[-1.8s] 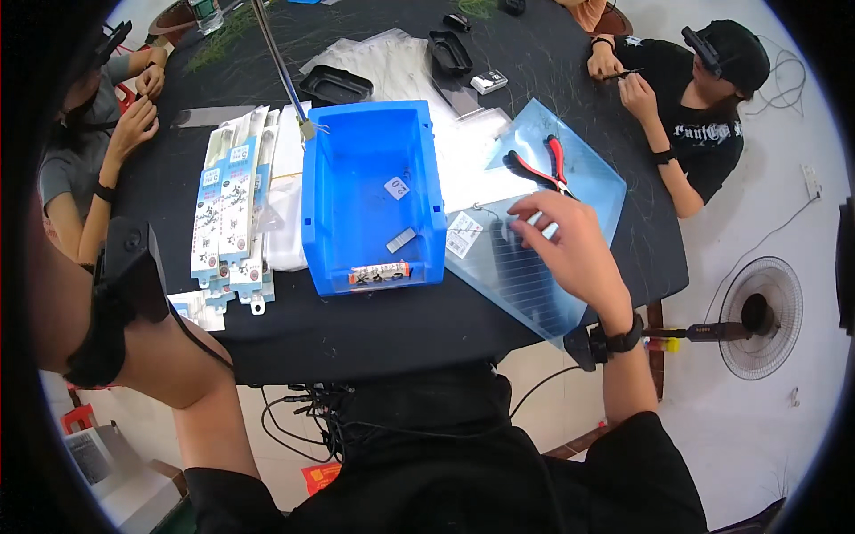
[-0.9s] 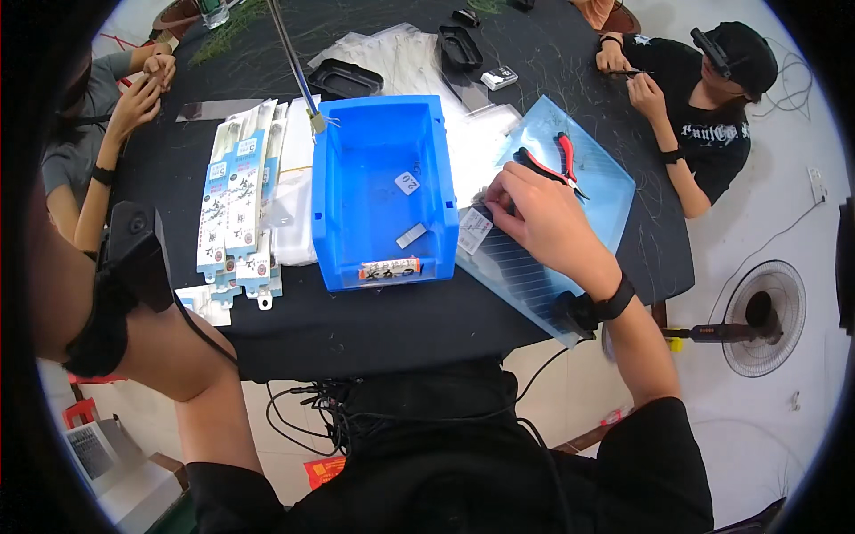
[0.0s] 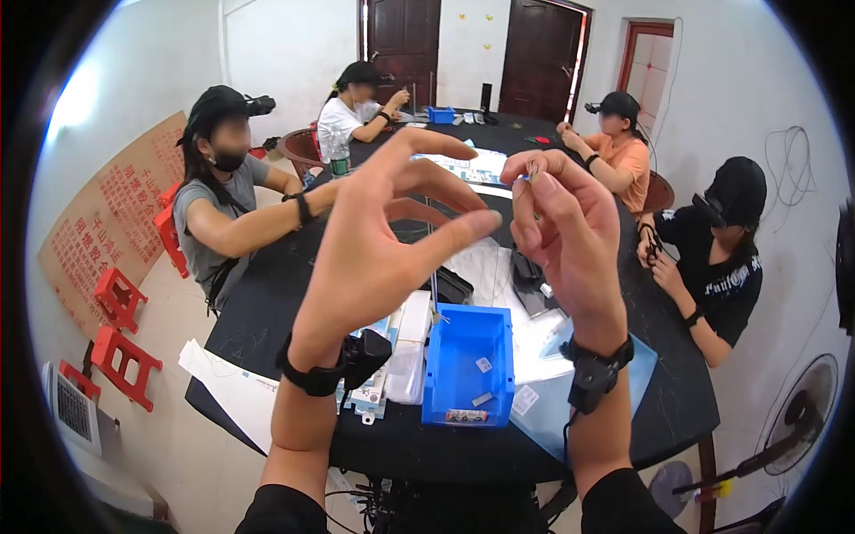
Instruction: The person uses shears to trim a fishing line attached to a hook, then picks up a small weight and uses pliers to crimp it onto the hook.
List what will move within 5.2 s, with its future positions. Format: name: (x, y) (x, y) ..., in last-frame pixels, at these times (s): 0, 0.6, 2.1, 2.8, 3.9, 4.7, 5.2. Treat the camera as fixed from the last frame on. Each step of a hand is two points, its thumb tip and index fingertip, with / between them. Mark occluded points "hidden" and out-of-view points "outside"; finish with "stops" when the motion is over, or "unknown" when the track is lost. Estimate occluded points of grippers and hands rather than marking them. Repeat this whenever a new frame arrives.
small fishing hook with line: (532, 170) (522, 173) (505, 166) (547, 151) (512, 164) (463, 173) (484, 189)
left hand: (490, 221)/(469, 158) (493, 232)/(486, 172) (339, 155)/(289, 63) (498, 231)/(491, 171) (491, 207)/(498, 190) (459, 181)/(456, 175) (472, 193)/(473, 188)
right hand: (537, 170)/(511, 178) (526, 174)/(512, 169) (504, 172)/(488, 161) (552, 160)/(531, 144) (519, 171)/(508, 157) (474, 185)/(478, 173) (581, 142)/(577, 134)

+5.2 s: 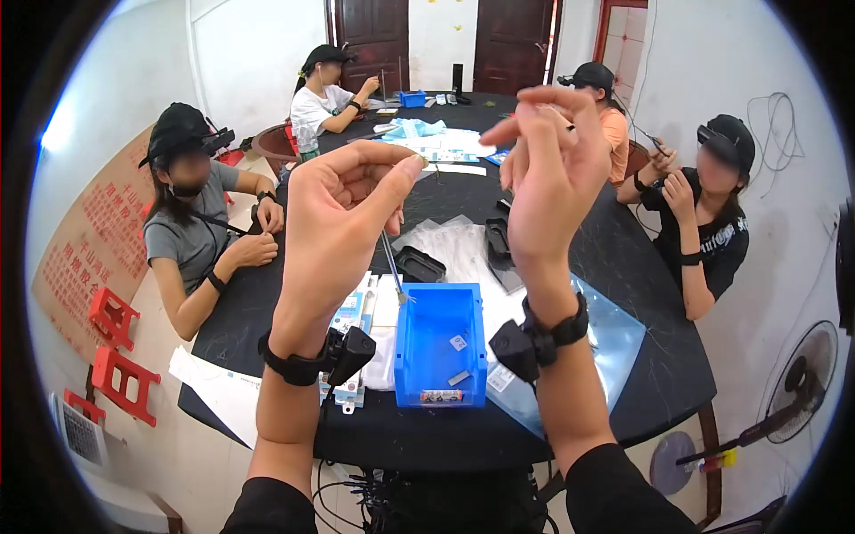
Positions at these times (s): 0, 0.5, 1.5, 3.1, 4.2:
red and black pliers: (576, 327) (576, 327) (576, 327) (408, 249) (542, 301)
small fishing hook with line: (426, 162) (417, 163) hidden (358, 123) (452, 162)
left hand: (412, 167)/(416, 163) (410, 171)/(409, 171) (357, 169)/(360, 149) (347, 129)/(354, 183) (438, 172)/(447, 166)
right hand: (524, 102)/(520, 95) (566, 285)/(561, 277) (595, 372)/(588, 366) (464, 297)/(493, 294) (532, 313)/(531, 307)

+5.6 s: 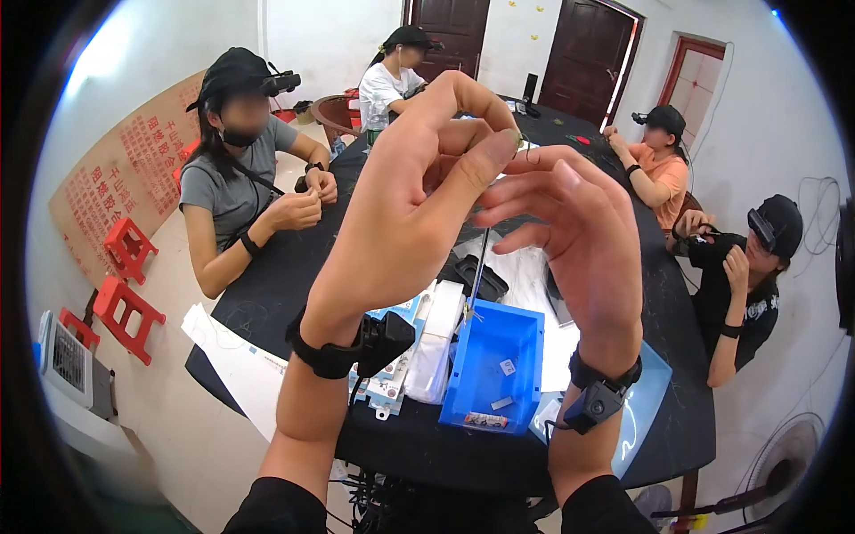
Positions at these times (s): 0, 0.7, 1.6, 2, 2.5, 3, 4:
small fishing hook with line: (518, 139) (530, 150) (554, 176) (558, 184) (557, 189) (539, 204) (535, 186)
left hand: (502, 137)/(498, 131) (520, 146)/(515, 143) (546, 172)/(540, 172) (551, 179)/(543, 173) (551, 177)/(541, 158) (538, 192)/(520, 190) (531, 171)/(523, 187)
right hand: (561, 159)/(504, 158) (549, 157)/(502, 152) (576, 188)/(540, 178) (564, 200)/(541, 188) (563, 201)/(545, 199) (552, 215)/(526, 214) (557, 193)/(527, 199)

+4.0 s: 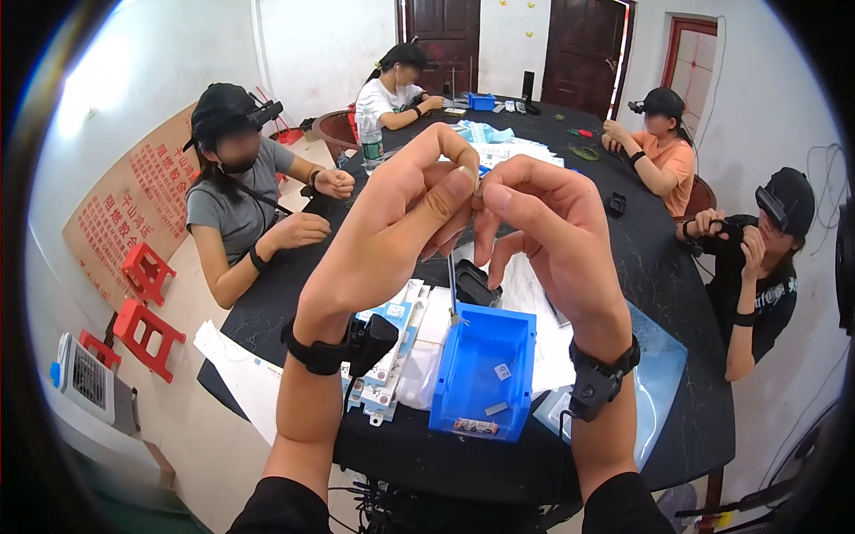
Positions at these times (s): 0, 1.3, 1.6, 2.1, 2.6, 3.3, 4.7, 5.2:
small fishing hook with line: (478, 184) (485, 190) (483, 195) (474, 186) (445, 178) (448, 183) (451, 186) hidden
left hand: (470, 169)/(470, 186) (473, 182)/(462, 182) (468, 183)/(457, 184) (448, 159)/(441, 172) (433, 155)/(444, 182) (443, 168)/(449, 194) (449, 184)/(450, 215) (447, 208)/(451, 226)
right hand: (497, 188)/(473, 199) (499, 184)/(483, 202) (490, 190)/(485, 203) (483, 192)/(481, 190) (454, 202)/(460, 183) (454, 205)/(466, 177) (461, 204)/(462, 178) (475, 203)/(469, 176)

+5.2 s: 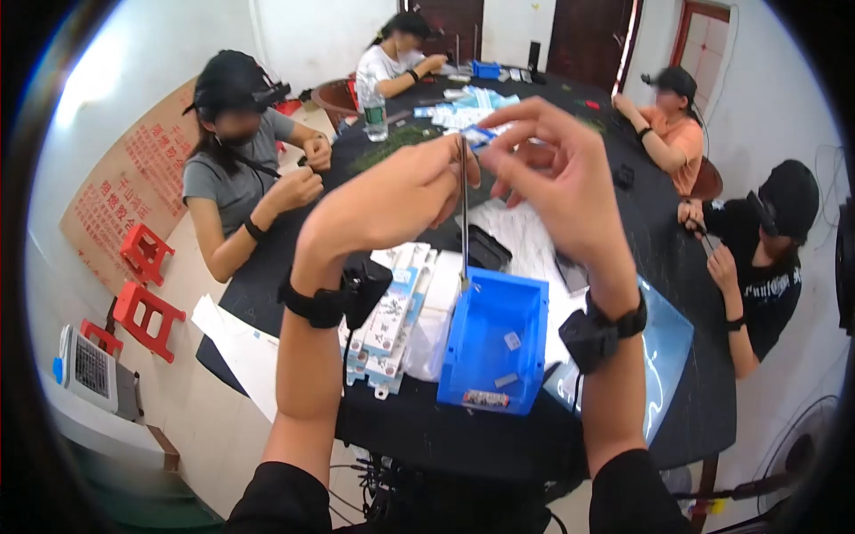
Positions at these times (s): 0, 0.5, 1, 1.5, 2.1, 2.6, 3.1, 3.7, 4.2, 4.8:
clear plastic sleeve: hidden hidden hidden (586, 313) (589, 248) (537, 109) (549, 103) (567, 68) (519, 147) (492, 198)
left hand: (460, 165)/(464, 185) (475, 210)/(474, 203) (481, 199)/(474, 205) (484, 196)/(472, 203) (485, 199)/(474, 206) (483, 202)/(477, 211) (485, 202)/(479, 210) (485, 202)/(478, 208) (502, 185)/(479, 196) (498, 187)/(473, 201)
right hand: (493, 159)/(486, 131) (561, 256)/(553, 249) (565, 115)/(572, 123) (587, 297)/(603, 283) (609, 266)/(603, 267) (526, 132)/(530, 120) (516, 127)/(528, 120) (571, 126)/(531, 112) (523, 132)/(524, 103) (516, 226)/(505, 200)

